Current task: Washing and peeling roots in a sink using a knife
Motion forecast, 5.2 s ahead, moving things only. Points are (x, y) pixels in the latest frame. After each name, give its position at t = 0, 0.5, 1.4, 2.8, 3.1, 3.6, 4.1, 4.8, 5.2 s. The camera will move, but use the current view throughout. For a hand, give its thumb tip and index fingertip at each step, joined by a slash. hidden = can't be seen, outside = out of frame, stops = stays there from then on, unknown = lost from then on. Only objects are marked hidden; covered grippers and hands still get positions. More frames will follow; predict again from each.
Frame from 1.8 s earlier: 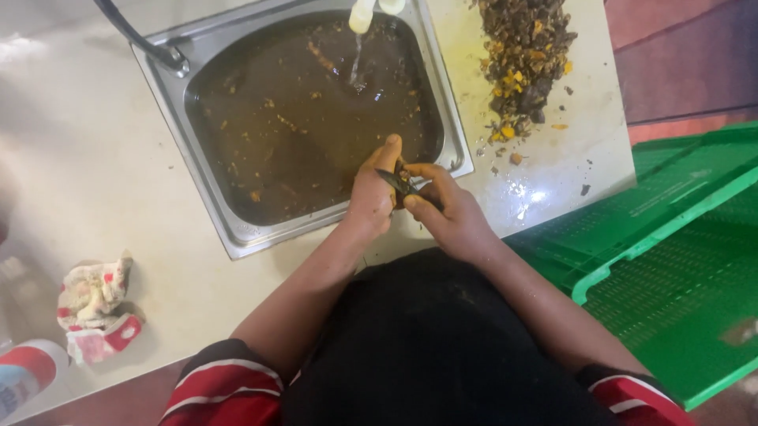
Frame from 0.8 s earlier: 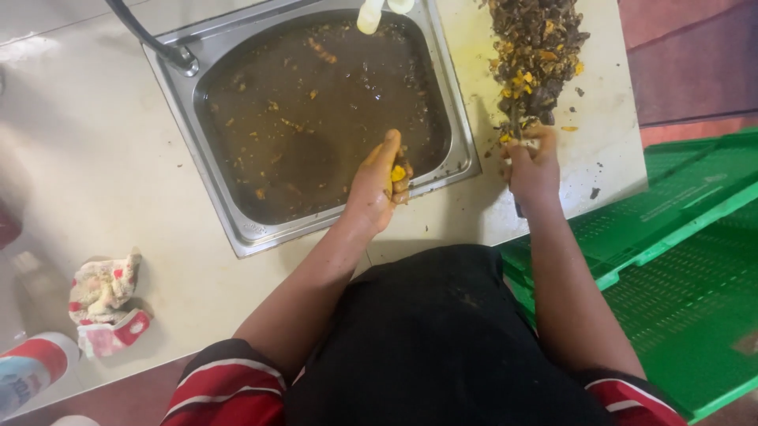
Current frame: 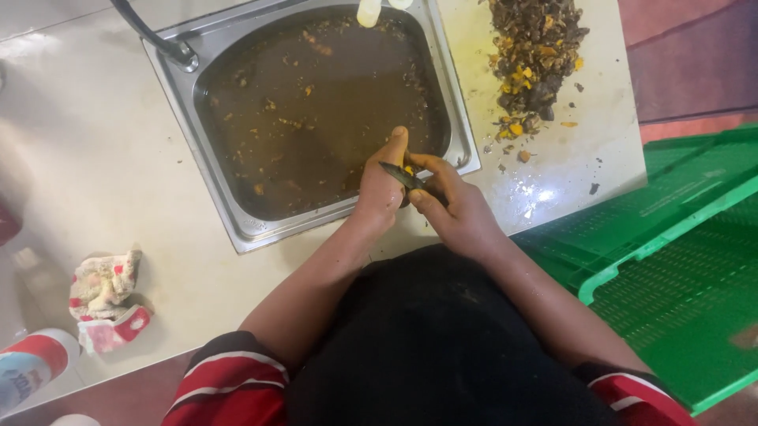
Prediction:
small dark knife: (413, 183) (416, 181) (505, 134) (507, 132) (438, 168) (436, 174) (508, 136) (429, 169) (429, 176)
turmeric root piece: (409, 169) (409, 169) (391, 158) (407, 158) (416, 156) (419, 163) (413, 157) stops
left hand: (403, 130)/(416, 159) (407, 139)/(420, 170) (384, 151)/(399, 138) (403, 163)/(412, 141) (408, 158)/(416, 140) (416, 164)/(421, 146) (406, 164)/(413, 140) (414, 164)/(414, 140) (417, 166)/(414, 142)
right hand: (416, 193)/(413, 156) (419, 190)/(417, 168) (504, 145)/(512, 127) (506, 142)/(512, 116) (440, 179)/(437, 140) (435, 179)/(429, 151) (507, 141)/(511, 120) (431, 184)/(427, 147) (431, 186)/(428, 147)

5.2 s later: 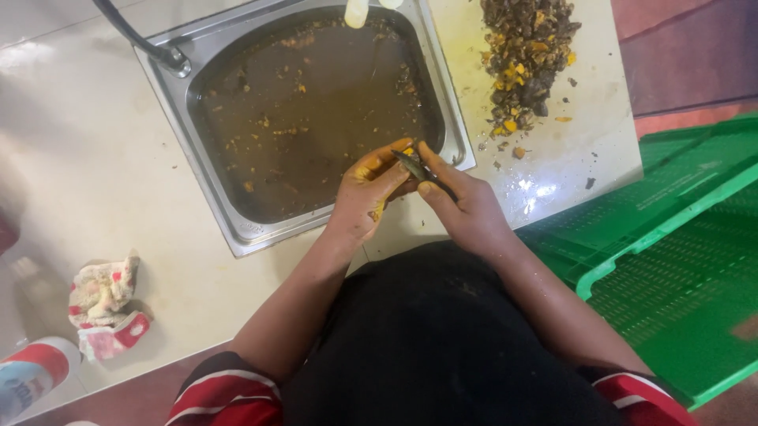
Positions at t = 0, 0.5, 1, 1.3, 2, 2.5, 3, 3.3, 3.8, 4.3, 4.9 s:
small dark knife: (423, 175) (424, 174) (425, 176) (455, 180) (428, 172) (425, 171) (428, 169) (429, 172) (431, 174) (435, 165) (487, 147)
turmeric root piece: (409, 154) (407, 160) (408, 166) (408, 165) (412, 154) (409, 156) (411, 155) (416, 157) (418, 160) (424, 173) (417, 158)
left hand: (411, 165)/(409, 142) (409, 168)/(408, 143) (405, 172)/(412, 149) (400, 171)/(409, 146) (413, 163)/(407, 140) (417, 167)/(410, 145) (416, 165)/(411, 143) (421, 168)/(414, 145) (422, 170)/(416, 146) (425, 182)/(420, 157) (415, 169)/(412, 141)
right hand: (426, 186)/(422, 147) (431, 186)/(422, 156) (434, 188)/(423, 160) (458, 172)/(445, 141) (432, 182)/(432, 136) (428, 182)/(424, 143) (438, 186)/(427, 149) (439, 185)/(432, 147) (440, 189)/(433, 152) (442, 179)/(433, 155) (483, 163)/(487, 117)

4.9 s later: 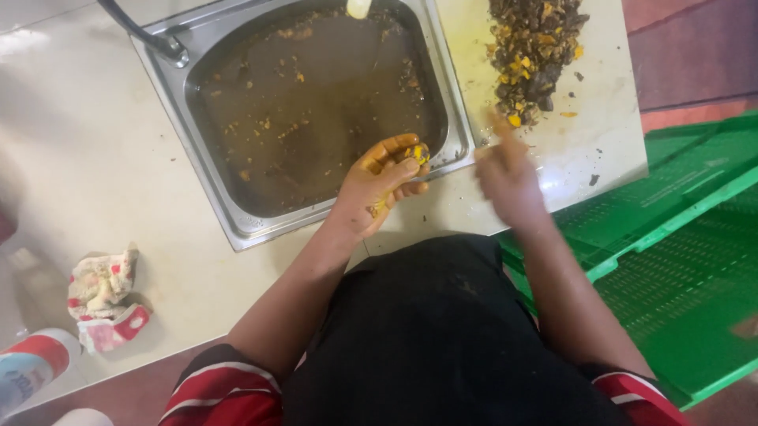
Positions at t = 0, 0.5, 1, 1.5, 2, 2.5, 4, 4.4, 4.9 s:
small dark knife: (489, 144) (427, 175) (425, 173) (427, 179) (460, 192) hidden (426, 178) (431, 177) (434, 180)
turmeric root piece: (418, 155) (419, 157) (414, 159) (413, 170) (421, 168) (407, 157) (412, 163) (413, 168) (415, 169)
left hand: (416, 166)/(413, 138) (419, 168)/(414, 143) (413, 168)/(414, 149) (408, 172)/(414, 152) (415, 174)/(421, 144) (403, 164)/(407, 145) (424, 176)/(418, 152) stops
right hand: (485, 161)/(490, 114) (432, 187)/(428, 143) (432, 184)/(424, 149) (437, 195)/(423, 165) (460, 171)/(450, 141) (498, 146)/(516, 101) (432, 188)/(425, 151) (435, 187)/(425, 154) (442, 195)/(429, 164)

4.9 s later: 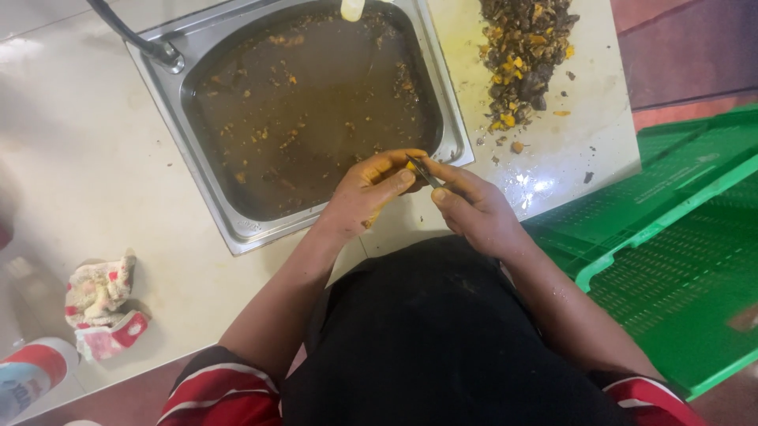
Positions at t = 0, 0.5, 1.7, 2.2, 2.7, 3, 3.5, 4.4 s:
small dark knife: (431, 179) (452, 181) (423, 165) (501, 121) (419, 168) stops
turmeric root piece: (412, 168) (419, 162) (408, 156) (404, 152) (407, 145) (409, 145) (406, 148) (405, 151)
left hand: (414, 174)/(420, 151) (414, 172)/(422, 147) (405, 162)/(410, 143) (397, 156)/(409, 139) (407, 152)/(415, 134) (410, 159)/(413, 140) (408, 160)/(408, 149) (409, 159)/(409, 142)
right hand: (440, 193)/(426, 163) (455, 172)/(444, 150) (429, 179)/(420, 147) (502, 131)/(513, 97) (426, 180)/(422, 136) (430, 181)/(425, 136) (425, 178)/(422, 135) (422, 180)/(417, 141)

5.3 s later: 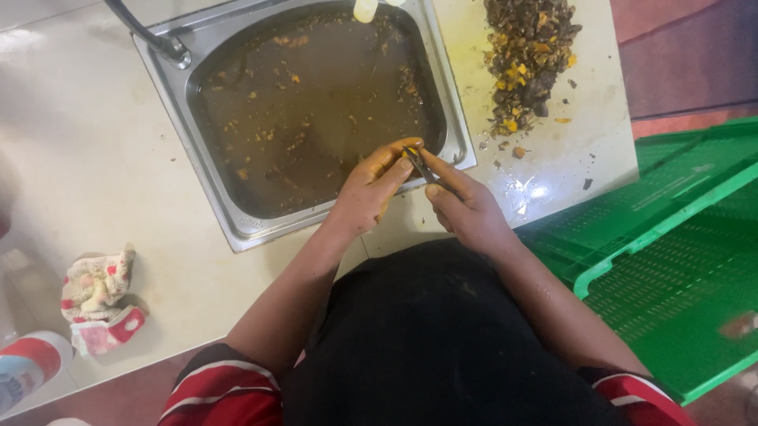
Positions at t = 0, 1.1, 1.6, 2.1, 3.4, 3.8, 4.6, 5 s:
small dark knife: (426, 173) (431, 173) (438, 169) (510, 133) (426, 167) (424, 174) (427, 182) (434, 174)
turmeric root piece: (411, 153) (418, 148) (422, 155) (412, 153) (411, 155) (410, 166) (409, 173) (415, 171)
left hand: (411, 167)/(419, 144) (420, 162)/(428, 131) (426, 170)/(432, 141) (405, 156)/(418, 131) (421, 164)/(419, 140) (408, 165)/(417, 148) (407, 174)/(417, 156) (416, 174)/(424, 153)
right hand: (434, 192)/(422, 160) (443, 193)/(430, 157) (448, 185)/(435, 151) (512, 136)/(517, 95) (432, 177)/(426, 145) (434, 180)/(423, 153) (434, 190)/(423, 167) (443, 180)/(434, 161)

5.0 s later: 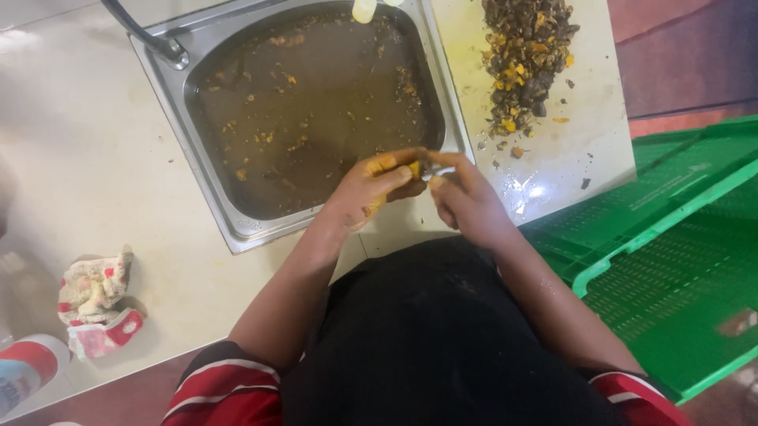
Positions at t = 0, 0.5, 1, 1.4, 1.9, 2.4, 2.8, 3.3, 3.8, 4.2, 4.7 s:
small dark knife: (432, 173) (447, 167) (424, 175) (422, 177) (432, 176) (480, 157) (425, 178) (423, 178) (432, 173) (501, 133) (427, 170)
turmeric root piece: (413, 170) (413, 159) (409, 157) (407, 166) (411, 176) (408, 156) (408, 155) (408, 161) (415, 165) (403, 154) (410, 154)
left hand: (415, 173)/(422, 152) (404, 163)/(416, 146) (412, 161)/(419, 140) (407, 166)/(419, 148) (401, 171)/(415, 157) (402, 161)/(413, 140) (411, 164)/(415, 140) (409, 167)/(417, 144) (410, 171)/(416, 147) (399, 162)/(406, 139) (413, 165)/(412, 141)
right hand: (442, 179)/(433, 160) (448, 175)/(447, 128) (428, 189)/(425, 147) (428, 189)/(422, 156) (442, 187)/(432, 162) (474, 163)/(483, 125) (429, 191)/(426, 147) (430, 189)/(426, 154) (443, 182)/(429, 152) (503, 148)/(521, 109) (435, 184)/(428, 146)

